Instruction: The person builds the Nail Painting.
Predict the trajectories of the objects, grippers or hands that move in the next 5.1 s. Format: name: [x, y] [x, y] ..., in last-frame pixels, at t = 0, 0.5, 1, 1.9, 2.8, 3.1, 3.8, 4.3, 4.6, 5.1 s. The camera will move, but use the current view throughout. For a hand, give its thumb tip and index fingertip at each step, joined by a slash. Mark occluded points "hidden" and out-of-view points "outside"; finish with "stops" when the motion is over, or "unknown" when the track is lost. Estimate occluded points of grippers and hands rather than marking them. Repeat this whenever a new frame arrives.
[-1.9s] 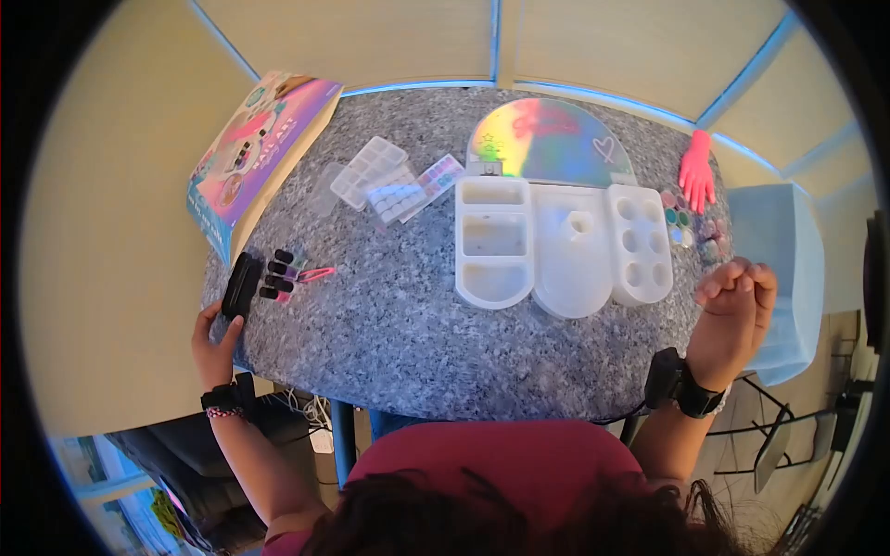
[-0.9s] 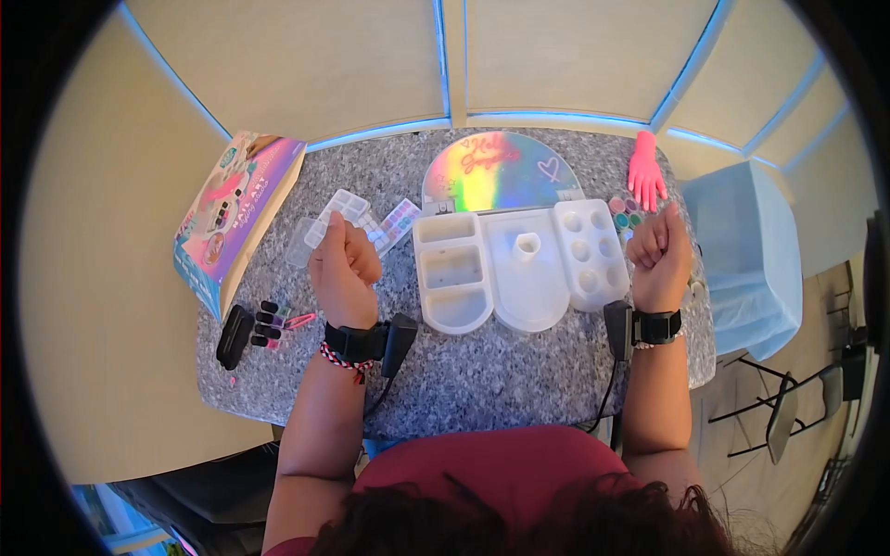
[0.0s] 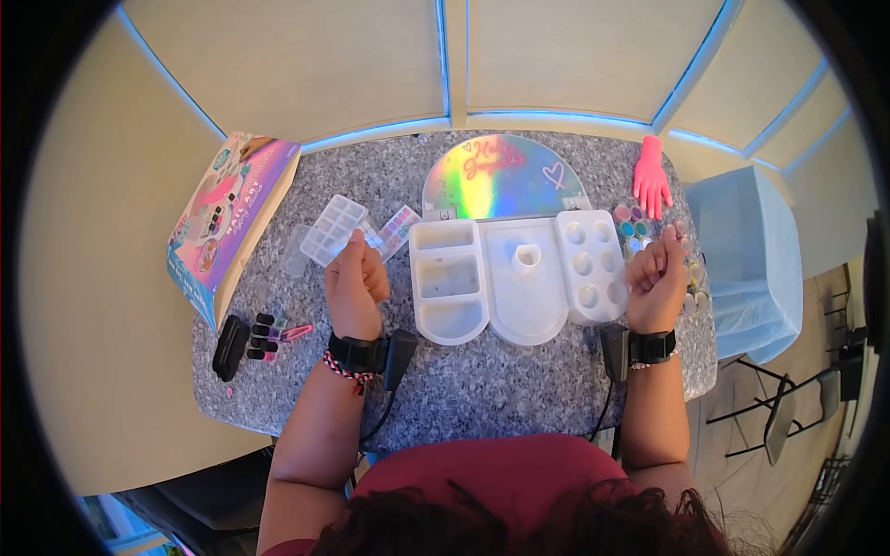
right hand: [673, 226]/[662, 260] [672, 226]/[665, 255] [672, 225]/[662, 259] [654, 178]/[622, 173] [598, 169]/[592, 163] [600, 193]/[597, 180] [598, 215]/[608, 212] [603, 213]/[602, 185] [607, 302]/[623, 262] [640, 233]/[635, 219]

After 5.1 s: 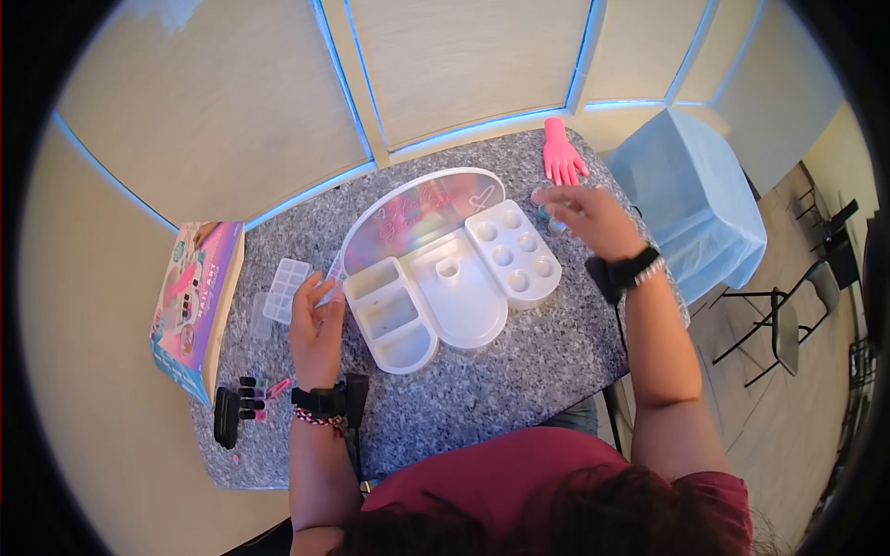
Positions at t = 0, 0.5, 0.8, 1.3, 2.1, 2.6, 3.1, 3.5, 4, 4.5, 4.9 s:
pink glitter pot: [539, 194] [539, 191] [491, 231] stops
teal glitter pot: [545, 211] [545, 211] [545, 211] [545, 211] [545, 211] [545, 211] [518, 233] [502, 250] stops
green glitter pot: [560, 205] [560, 205] [560, 205] [560, 205] [560, 205] [560, 205] [560, 205] [560, 205] [553, 198] [528, 234] [531, 237]
left hand: [333, 293]/[322, 272] [358, 304]/[337, 264] [358, 305]/[340, 266] stops
right hand: [551, 209]/[545, 198] [526, 200]/[526, 190] [489, 234]/[488, 230] [524, 190]/[528, 189] [514, 215]/[503, 192] [531, 202]/[523, 188] [519, 242]/[515, 223] [506, 256]/[502, 241] [545, 206]/[550, 192] [532, 244]/[525, 224] [562, 228]/[553, 213]

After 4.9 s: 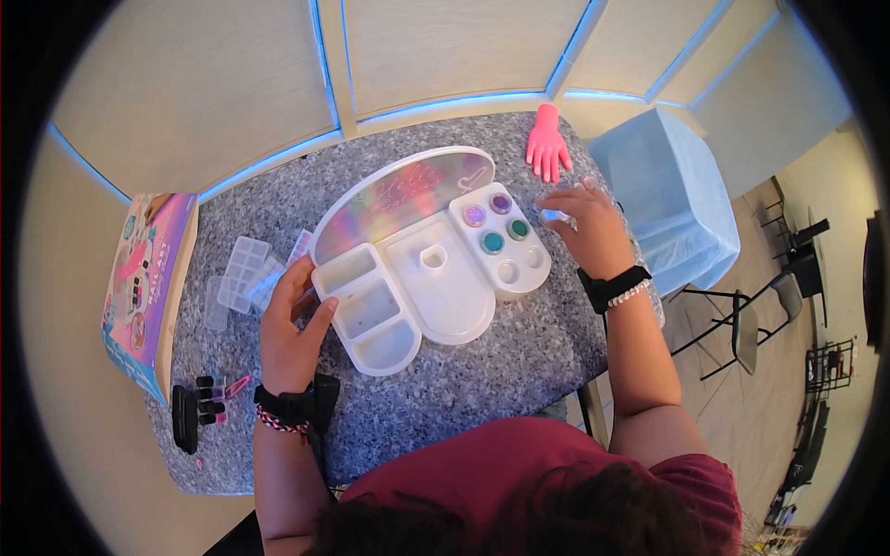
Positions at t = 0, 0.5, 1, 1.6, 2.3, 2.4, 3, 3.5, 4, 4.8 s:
silver glitter pot: [551, 215] [513, 269] stops
white glitter pot: [562, 209] [562, 209] [562, 213] [539, 256] [542, 257] [541, 258] [532, 250] stops
clear jar of green nail foil: [628, 249] [628, 249] [628, 249] [628, 249] [628, 249] [628, 249] [630, 251] [632, 253] [528, 309] [608, 275]
left hand: [329, 298]/[311, 253] [330, 297]/[312, 252] [329, 298]/[309, 253] [331, 298]/[312, 254] [311, 293]/[292, 259] [310, 294]/[298, 267] [330, 298]/[302, 242] [372, 325]/[383, 295] [507, 321]/[506, 295] [419, 326]/[413, 285]
right hand: [551, 220]/[544, 203] [522, 279]/[519, 256] [563, 220]/[555, 210] [543, 268]/[541, 237] [544, 267]/[550, 248] [544, 267]/[550, 251] [554, 255]/[556, 237] [637, 247]/[641, 242] [557, 306]/[561, 298] [624, 268]/[628, 260]

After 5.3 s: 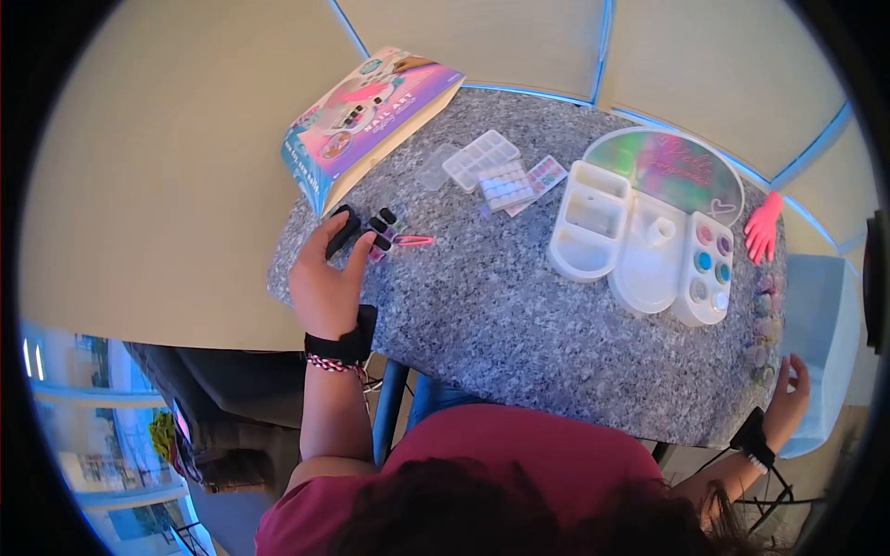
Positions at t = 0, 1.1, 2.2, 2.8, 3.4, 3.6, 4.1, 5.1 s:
hot pink nail polish bottle: hidden [407, 225] [369, 231] [342, 194] [593, 241] [592, 242] [582, 241] [582, 241]
purple nail polish bottle: [382, 228] [382, 228] [382, 228] [382, 228] [382, 228] [382, 228] [382, 228] [577, 247]
left hand: [362, 233]/[341, 214] [576, 247]/[579, 231] [358, 237]/[355, 220] [324, 195]/[315, 188] [587, 245]/[597, 232] [586, 245]/[596, 234] [533, 233]/[530, 186] [558, 242]/[566, 224]
right hand: [784, 363]/[789, 360] [683, 344]/[696, 317] [678, 342]/[690, 320] [679, 342]/[693, 320] [683, 335]/[691, 320] [683, 335]/[689, 320] [677, 341]/[689, 319] [692, 340]/[704, 315]

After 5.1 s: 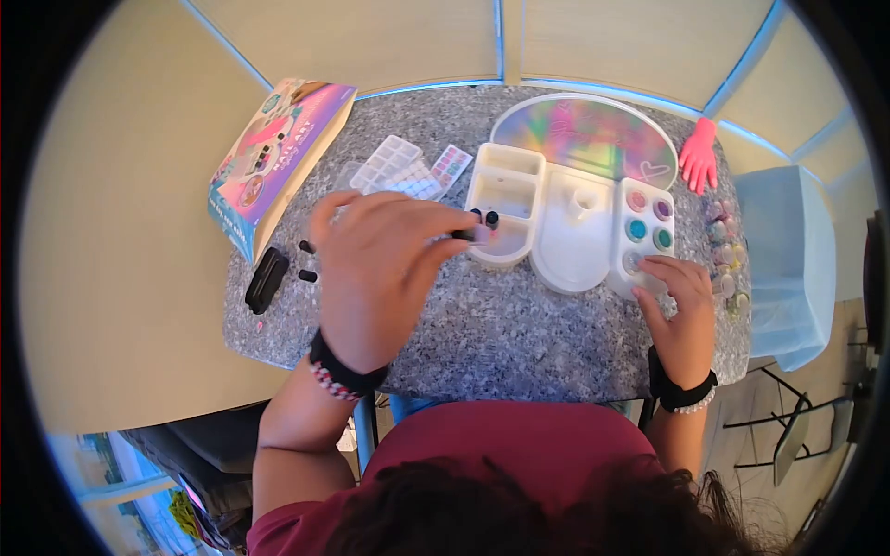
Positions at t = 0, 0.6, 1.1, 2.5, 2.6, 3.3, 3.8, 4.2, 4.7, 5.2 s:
purple nail polish bottle: [473, 235] [514, 222] [505, 234] stops
clear nail polish bottle: [309, 277] [309, 277] [309, 277] [309, 277] [309, 277] [310, 278] [484, 249] [486, 235] [488, 245] [488, 245]
pink nail tools: [342, 265] [342, 265] [342, 265] [342, 265] [342, 265] [342, 265] [342, 265] [342, 265] [342, 265] [358, 274]
left hand: [450, 236]/[451, 216] [511, 225]/[517, 211] [369, 217]/[345, 185] [522, 231]/[531, 220] [521, 232]/[529, 220] [311, 280]/[295, 268] [483, 250]/[485, 235] [486, 241]/[485, 224] [343, 277]/[339, 256] [356, 267]/[352, 264]
right hand: [642, 291]/[648, 263] [641, 290]/[648, 262] [642, 291]/[646, 262] [643, 292]/[648, 261] [642, 294]/[648, 261] [649, 289]/[655, 261] [647, 305]/[654, 271] [642, 310]/[651, 273] [641, 310]/[651, 273] [638, 286]/[646, 246]

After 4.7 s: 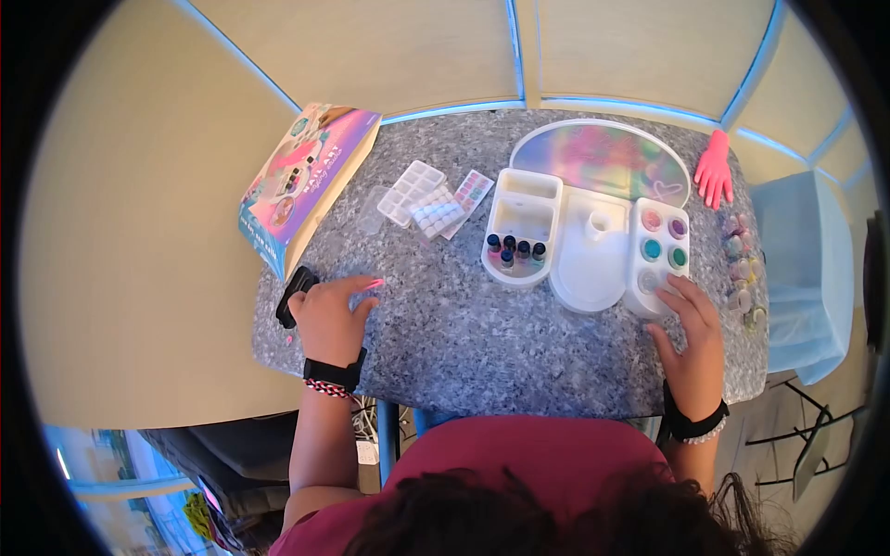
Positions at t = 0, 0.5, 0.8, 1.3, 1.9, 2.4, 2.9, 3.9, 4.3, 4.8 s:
pink nail tools: [373, 284] [383, 294] [517, 318] [542, 279] [534, 269] [526, 285] stops
clear jar of green nail foil: [754, 318] [754, 318] [754, 318] [754, 318] [754, 318] [754, 318] [754, 318] [618, 323] [609, 337] [606, 307]
clear jar of yellow nail foil: hidden hidden hidden hidden hidden [756, 270] [756, 270] [759, 273] [760, 274] [624, 321]
left hand: [371, 297]/[367, 276] [383, 287]/[379, 284] [517, 322]/[508, 306] [420, 176]/[431, 171] [448, 196]/[475, 192] [448, 205]/[474, 197] [418, 189]/[439, 176] [634, 328]/[641, 303] [616, 329]/[620, 312] [602, 312]/[607, 276]
right hand: [655, 329]/[663, 291] [650, 305]/[655, 266] [546, 325]/[545, 303] [558, 285]/[564, 277] [549, 275]/[559, 268] [663, 282]/[692, 261] [777, 311]/[782, 305] [758, 284]/[765, 266] [758, 276]/[768, 250] [623, 342]/[631, 315]

